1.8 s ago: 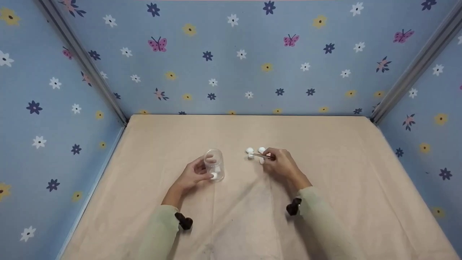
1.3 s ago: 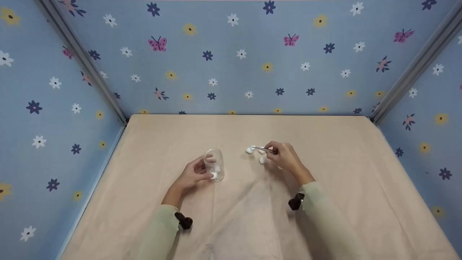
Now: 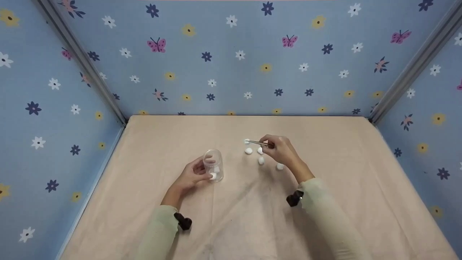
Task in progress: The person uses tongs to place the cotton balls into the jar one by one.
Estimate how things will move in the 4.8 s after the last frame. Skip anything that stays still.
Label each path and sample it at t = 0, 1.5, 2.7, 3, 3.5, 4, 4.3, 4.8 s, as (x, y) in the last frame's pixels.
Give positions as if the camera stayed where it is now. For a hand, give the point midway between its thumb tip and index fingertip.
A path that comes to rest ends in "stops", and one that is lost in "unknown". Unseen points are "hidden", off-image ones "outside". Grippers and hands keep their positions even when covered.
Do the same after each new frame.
metal tweezers: (260, 143) (244, 145) (227, 148) (227, 149) (227, 149) (227, 149) (230, 148) (243, 146)
white cotton ball: (247, 142) (229, 143) (212, 148) (212, 149) (211, 149) (212, 169) stops
right hand: (255, 142) (240, 142) (224, 147) (224, 147) (224, 147) (224, 148) (227, 146) (239, 144)

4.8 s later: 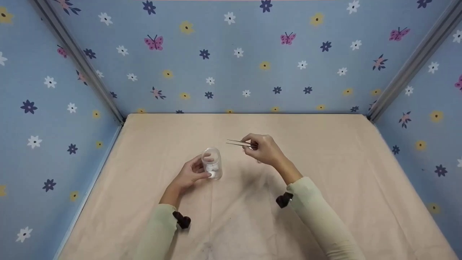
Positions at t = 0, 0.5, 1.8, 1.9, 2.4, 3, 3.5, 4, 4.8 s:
metal tweezers: (241, 144) (253, 143) (271, 145) (271, 145) (271, 147) (268, 151) (269, 151) (269, 152) (270, 148)
right hand: (237, 142) (249, 141) (267, 144) (267, 145) (267, 146) stops

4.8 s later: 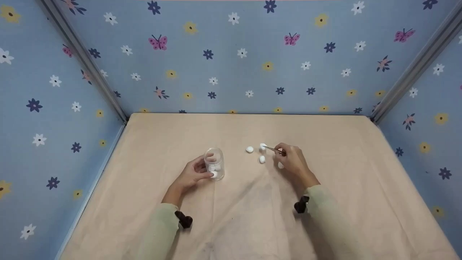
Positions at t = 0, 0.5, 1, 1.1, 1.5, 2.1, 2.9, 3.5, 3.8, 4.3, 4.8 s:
metal tweezers: (273, 149) (275, 145) (273, 143) (271, 143) (266, 142) (259, 143) (249, 144) (240, 144) (234, 145) (230, 148) (229, 149)
white cotton ball: (263, 146) (264, 141) (261, 140) (259, 139) (254, 139) (246, 140) (234, 141) (225, 142) (219, 143) (214, 146) (213, 167)
right hand: (270, 149) (272, 144) (269, 143) (267, 142) (263, 141) (256, 142) (245, 142) (237, 143) (231, 144) (227, 146) (226, 147)

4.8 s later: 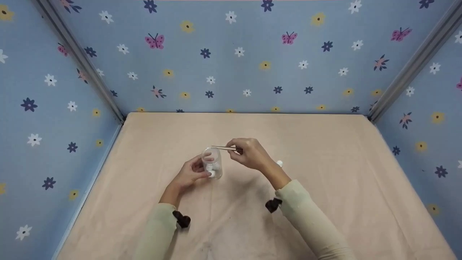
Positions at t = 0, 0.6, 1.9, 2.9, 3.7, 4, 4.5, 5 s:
metal tweezers: (227, 148) (231, 146) (260, 145) (269, 149) (270, 157) stops
right hand: (224, 147) (228, 145) (256, 144) (266, 148) (266, 156) stops

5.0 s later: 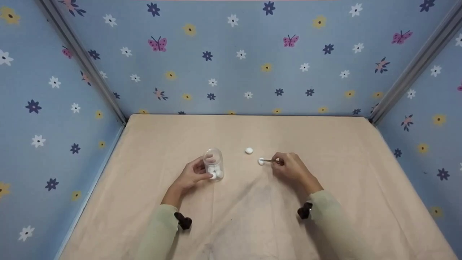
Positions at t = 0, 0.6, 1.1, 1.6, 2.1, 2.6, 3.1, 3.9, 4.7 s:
metal tweezers: (271, 160) (271, 158) (272, 152) (271, 148) (268, 147) (264, 145) (258, 145) (246, 145) (231, 147)
white cotton ball: (261, 161) (261, 159) (261, 152) (260, 147) (256, 146) (251, 144) (244, 144) (232, 145) (216, 147)
right hand: (267, 160) (267, 157) (268, 150) (268, 147) (264, 145) (260, 144) (253, 143) (241, 143) (227, 146)

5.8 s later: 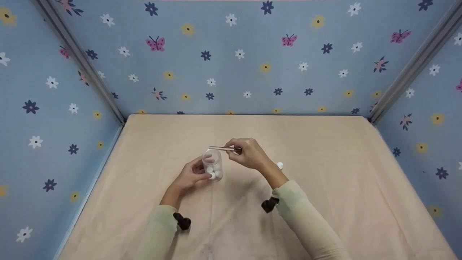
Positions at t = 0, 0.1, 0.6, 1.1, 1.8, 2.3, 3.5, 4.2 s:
metal tweezers: (224, 149) (225, 149) (231, 148) (240, 147) (252, 145) (253, 145) (259, 150) (259, 152)
right hand: (222, 147) (222, 147) (227, 147) (237, 145) (249, 144) (250, 144) (255, 148) (255, 151)

